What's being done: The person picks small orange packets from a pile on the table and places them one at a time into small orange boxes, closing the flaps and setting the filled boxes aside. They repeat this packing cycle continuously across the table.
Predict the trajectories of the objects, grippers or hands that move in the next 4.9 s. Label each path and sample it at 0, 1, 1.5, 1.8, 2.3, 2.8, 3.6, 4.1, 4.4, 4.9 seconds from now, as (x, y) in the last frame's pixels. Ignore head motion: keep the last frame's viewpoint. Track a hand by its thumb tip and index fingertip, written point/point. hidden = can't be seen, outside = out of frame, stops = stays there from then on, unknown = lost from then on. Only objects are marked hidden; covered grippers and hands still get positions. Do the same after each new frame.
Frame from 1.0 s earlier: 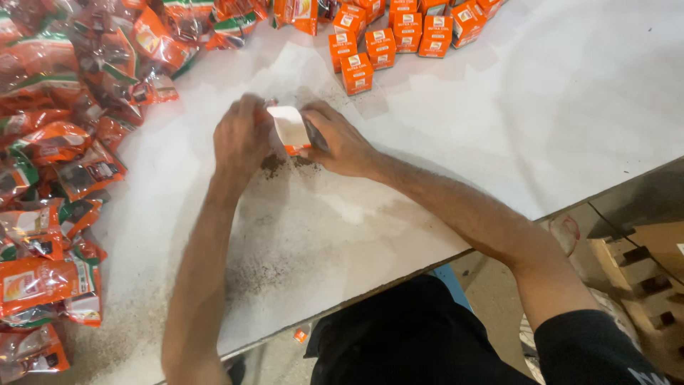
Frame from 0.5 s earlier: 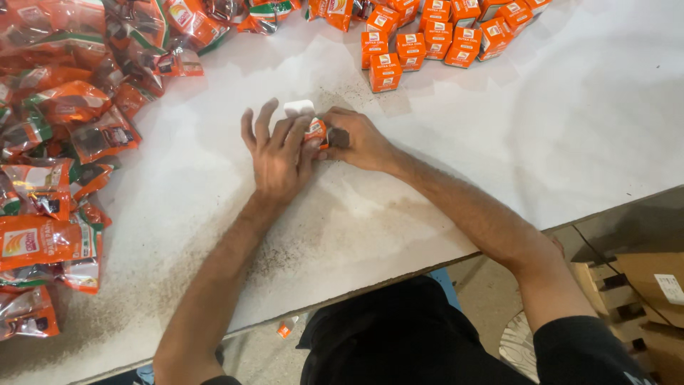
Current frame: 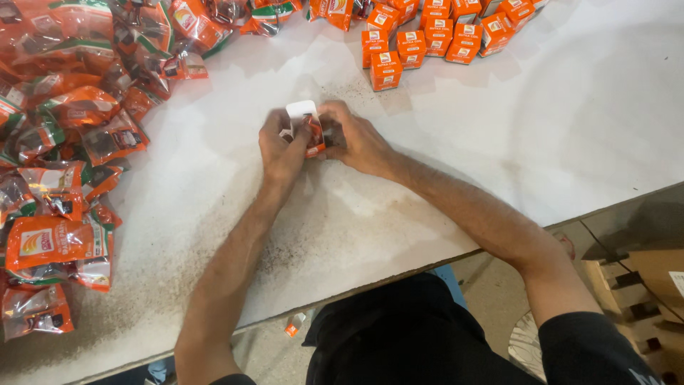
small orange box: (309, 133) (317, 138) (312, 139) (380, 74) (390, 73) stops
small orange box: hidden hidden hidden hidden (191, 92) (319, 120) (325, 141) (316, 139) (306, 136) (308, 141)
orange and clear plastic packet: (187, 66) (187, 66) (187, 66) (187, 66) (192, 65) (197, 64) (309, 129) (311, 137) stops
left hand: (306, 125)/(298, 116) (313, 150)/(309, 137) (317, 157)/(313, 144) (115, 76)/(62, 42) (221, 116)/(194, 72) (201, 75)/(183, 32) (306, 151)/(302, 119) (310, 133)/(314, 128) (305, 132)/(301, 121) (289, 133)/(296, 131)
right hand: (318, 157)/(316, 112) (317, 156)/(325, 116) (324, 154)/(304, 117) (350, 112)/(358, 64) (315, 154)/(317, 101) (323, 142)/(326, 95) (323, 162)/(316, 125) (316, 160)/(314, 120) (317, 156)/(317, 112) (323, 155)/(309, 126)

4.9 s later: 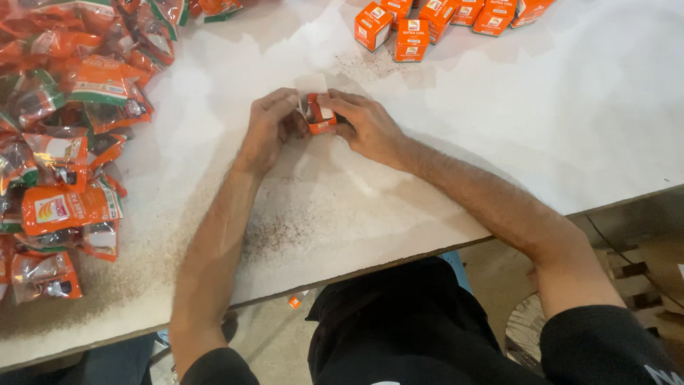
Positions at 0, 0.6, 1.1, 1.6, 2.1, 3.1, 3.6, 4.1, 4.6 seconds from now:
small orange box: (320, 113) (329, 110) (328, 109) (390, 63) (453, 16) stops
small orange box: hidden hidden hidden hidden outside (332, 77) (336, 121) (328, 113) (321, 115)
orange and clear plastic packet: (219, 7) (219, 7) (219, 7) (219, 7) (219, 7) (251, 70) (336, 115) (331, 105) (324, 115)
left hand: (298, 104)/(306, 103) (320, 125)/(319, 105) (328, 138)/(323, 122) (220, 30)/outside outside (256, 90)/(251, 72) (336, 125)/(328, 101) (325, 104)/(326, 98) (323, 106)/(323, 96)
right hand: (334, 129)/(320, 98) (330, 126)/(334, 90) (328, 131)/(323, 86) unknown

